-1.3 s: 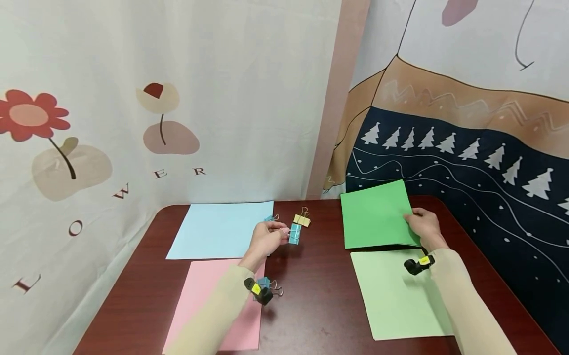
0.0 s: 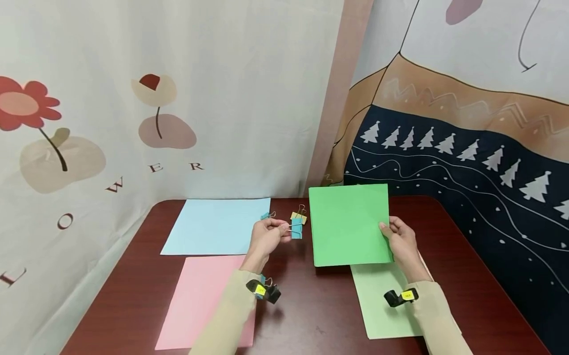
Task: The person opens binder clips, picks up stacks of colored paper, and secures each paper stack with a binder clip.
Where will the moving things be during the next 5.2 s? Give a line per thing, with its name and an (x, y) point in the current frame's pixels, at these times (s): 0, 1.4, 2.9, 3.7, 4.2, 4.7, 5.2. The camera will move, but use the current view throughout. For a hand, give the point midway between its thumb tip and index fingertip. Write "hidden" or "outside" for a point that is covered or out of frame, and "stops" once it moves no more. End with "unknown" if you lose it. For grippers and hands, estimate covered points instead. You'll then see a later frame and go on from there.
dark green paper stack: (351, 226) (341, 235) (370, 225) stops
teal binder clip: (296, 229) (302, 226) (334, 214) (341, 218) stops
left hand: (280, 226) (288, 225) (319, 212) (329, 217) (327, 217) (316, 201) (300, 206)
right hand: (373, 220) (361, 225) (387, 211) (392, 213) (393, 216) (396, 216) (402, 239)

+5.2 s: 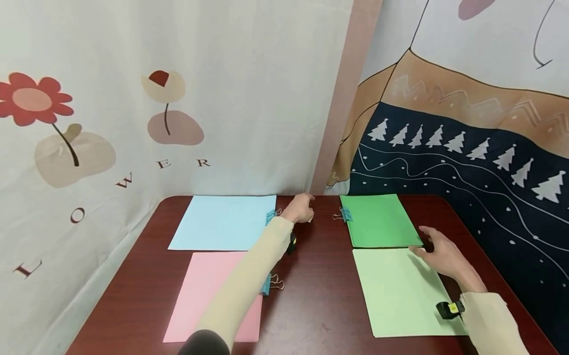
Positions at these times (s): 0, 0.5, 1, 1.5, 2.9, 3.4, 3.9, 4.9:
pale green paper stack: (405, 290) (405, 290) (405, 290) (405, 290) (404, 257) (392, 245) (377, 237) (367, 241)
yellow binder clip: (308, 217) (311, 218) (311, 217) (312, 219) (321, 214) (322, 217) (321, 221) (320, 230)
left hand: (306, 203) (303, 209) (300, 212) (304, 212) (307, 208) (307, 211) (303, 217) (304, 227)
right hand: (409, 238) (416, 262) (414, 270) (416, 270) (425, 235) (414, 223) (401, 217) (390, 218)

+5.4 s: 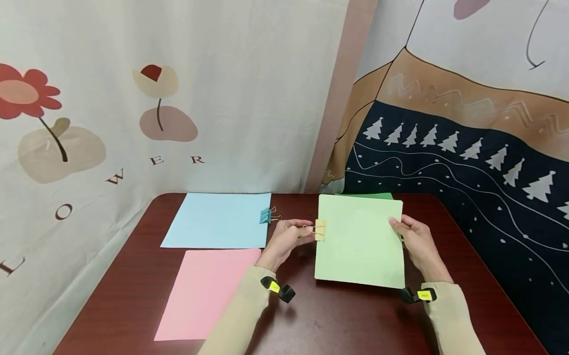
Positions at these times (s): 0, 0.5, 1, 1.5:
pale green paper stack: (360, 241) (371, 244) (384, 257) (398, 277)
yellow binder clip: (320, 231) (331, 236) (343, 250) (357, 272)
left hand: (305, 227) (314, 234) (329, 251) (346, 274)
right hand: (382, 218) (393, 220) (402, 233) (412, 248)

